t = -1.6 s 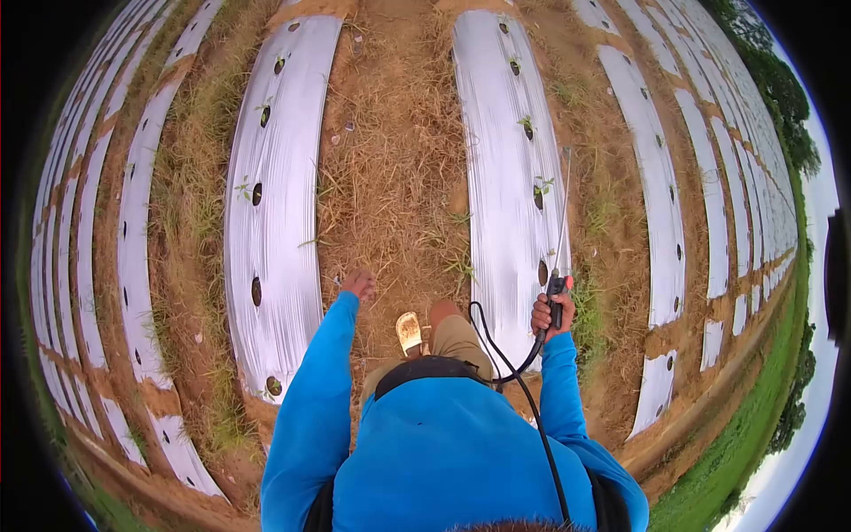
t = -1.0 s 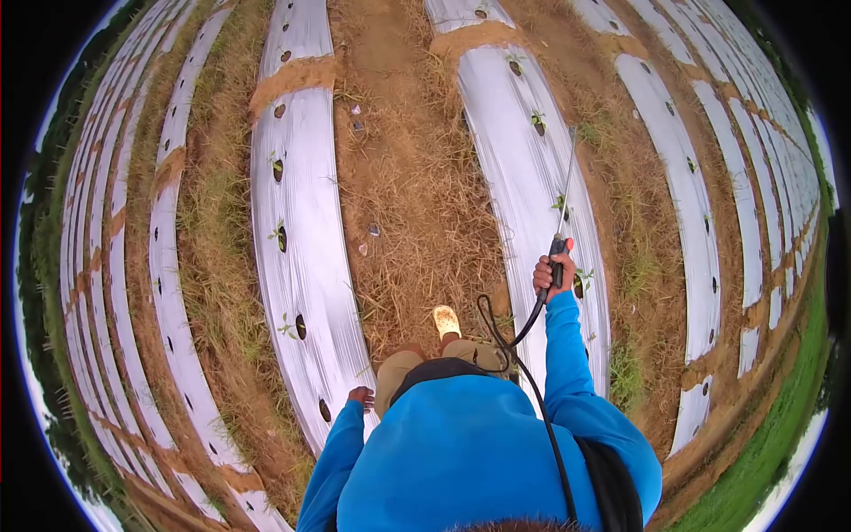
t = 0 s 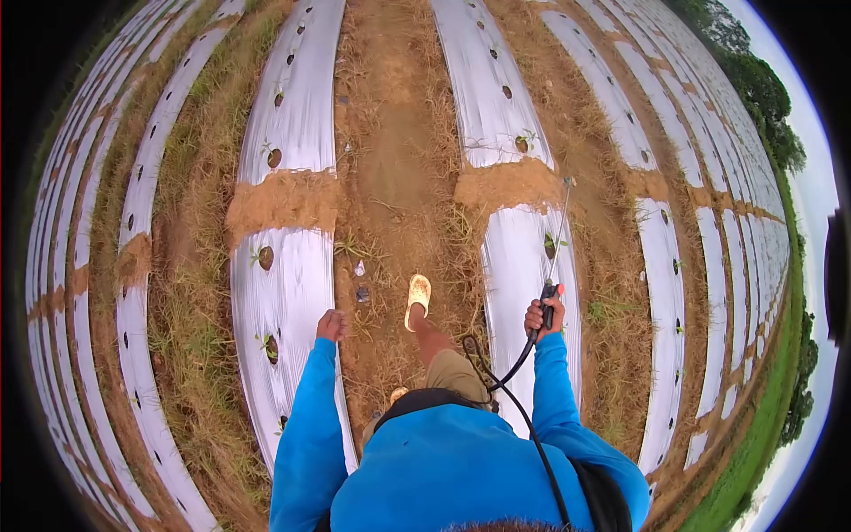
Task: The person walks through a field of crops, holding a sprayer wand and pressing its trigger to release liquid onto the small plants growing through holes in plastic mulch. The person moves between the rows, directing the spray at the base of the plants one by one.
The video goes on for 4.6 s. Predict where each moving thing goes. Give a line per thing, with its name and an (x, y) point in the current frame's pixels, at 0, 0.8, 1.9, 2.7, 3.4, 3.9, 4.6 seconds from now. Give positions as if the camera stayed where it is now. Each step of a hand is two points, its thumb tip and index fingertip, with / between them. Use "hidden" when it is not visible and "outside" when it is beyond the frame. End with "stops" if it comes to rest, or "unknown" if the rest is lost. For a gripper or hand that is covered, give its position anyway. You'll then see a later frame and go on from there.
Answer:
sprayer wand with black handle: (551, 281) (499, 82) outside outside outside outside outside
left hand: (338, 315)/(342, 318) (328, 182)/(332, 189) (370, 25)/(371, 29) outside outside outside outside
right hand: (547, 299)/(541, 305) (496, 94)/(492, 97) outside outside outside outside outside

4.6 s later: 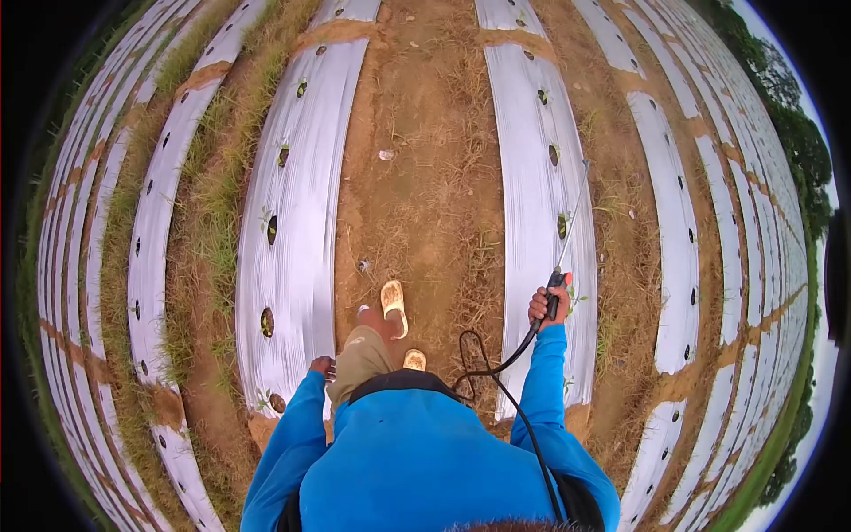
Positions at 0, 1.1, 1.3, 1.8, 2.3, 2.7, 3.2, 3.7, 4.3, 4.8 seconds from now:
sprayer wand with black handle: (557, 269) (526, 24) (523, 4) outside outside outside outside outside outside outside
left hand: (328, 359)/(334, 364) (379, 92)/(381, 96) (397, 47)/(398, 50) (412, 20)/(413, 23) outside outside outside outside outside outside
right hand: (553, 289)/(546, 294) (526, 29)/(524, 31) (522, 9)/(521, 11) outside outside outside outside outside outside outside

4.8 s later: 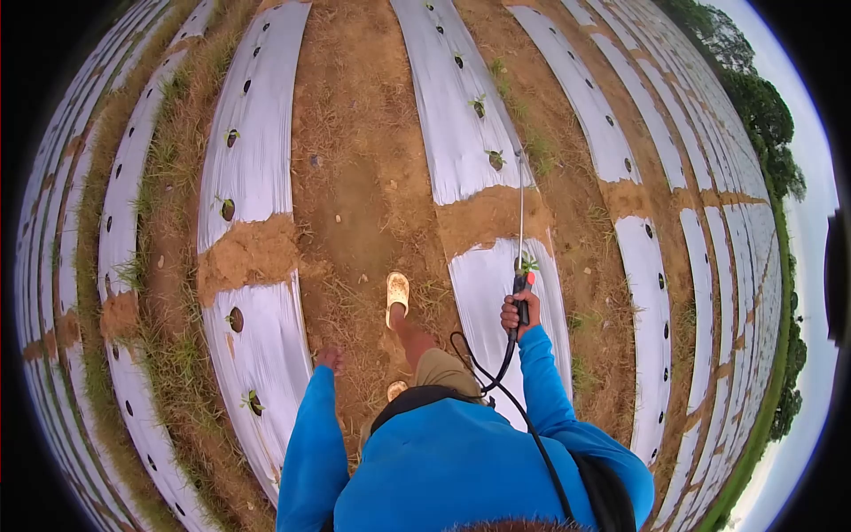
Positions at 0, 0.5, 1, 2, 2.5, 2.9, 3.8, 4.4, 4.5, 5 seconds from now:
sprayer wand with black handle: (520, 273) (473, 108) (436, 33) outside outside outside outside outside outside outside
left hand: (336, 349)/(338, 355) (310, 251)/(315, 260) (308, 131)/(308, 134) (311, 15)/(312, 19) outside outside outside outside stops
right hand: (517, 293)/(514, 301) (471, 126)/(468, 132) (435, 40)/(433, 44) outside outside outside outside outside outside outside

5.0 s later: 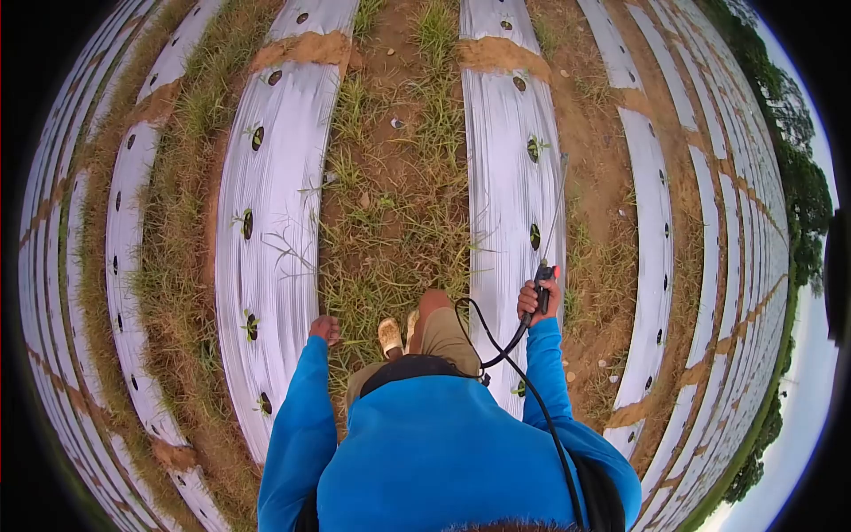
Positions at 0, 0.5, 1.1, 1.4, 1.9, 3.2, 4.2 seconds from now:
sprayer wand with black handle: (544, 261) (517, 88) outside outside outside outside outside
left hand: (332, 318)/(336, 323) (327, 193)/(329, 199) (356, 62)/(357, 66) (363, 7)/(365, 9) (365, 3)/(366, 6) outside outside
right hand: (542, 283)/(535, 288) (518, 103)/(512, 106) outside outside outside outside outside

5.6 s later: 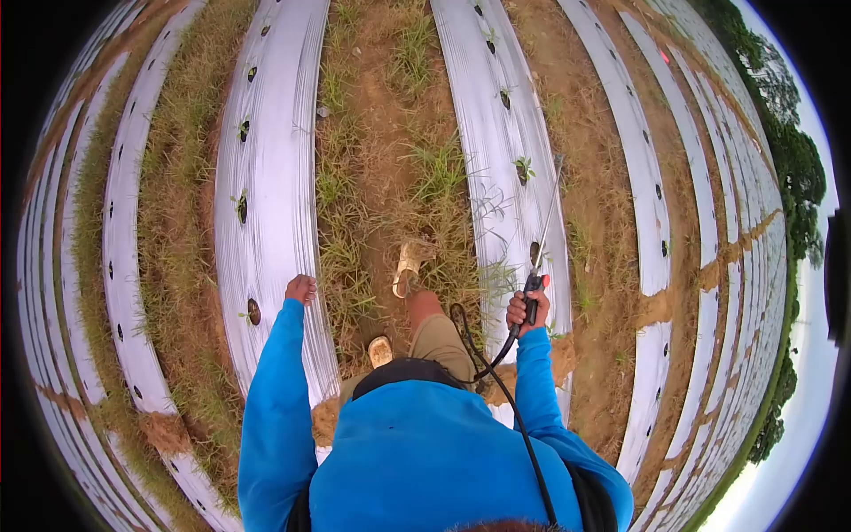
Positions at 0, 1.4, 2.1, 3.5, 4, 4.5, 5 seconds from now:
sprayer wand with black handle: (535, 271) outside outside outside outside outside outside
left hand: (308, 279)/(313, 284) (320, 25)/(322, 28) outside outside outside outside outside
right hand: (533, 293)/(525, 298) outside outside outside outside outside outside

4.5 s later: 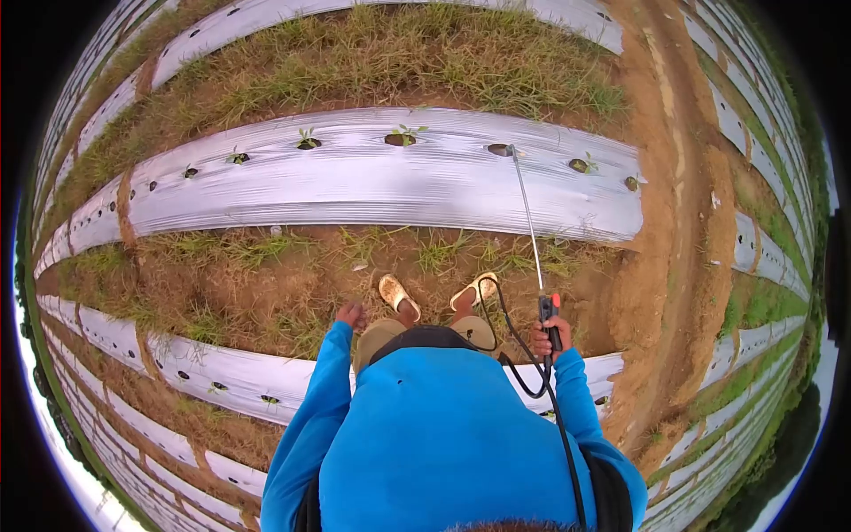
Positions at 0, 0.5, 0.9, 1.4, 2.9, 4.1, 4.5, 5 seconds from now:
sprayer wand with black handle: (543, 293) (415, 283) (294, 237) (177, 214) (84, 239) (65, 251) (61, 254) (56, 257)
left hand: (359, 305)/(363, 309) (289, 342)/(295, 344) (279, 345)/(283, 346) (209, 343)/(213, 342) (125, 320)/(129, 319) (92, 305)/(94, 305) (95, 302)/(95, 301) (72, 299)/(72, 298)
right hand: (550, 324)/(544, 329) (442, 317)/(438, 325) (313, 259)/(316, 267) (184, 217)/(189, 222) (86, 240)/(87, 242) (65, 251)/(66, 253) (62, 254)/(63, 256) (56, 257)/(57, 258)

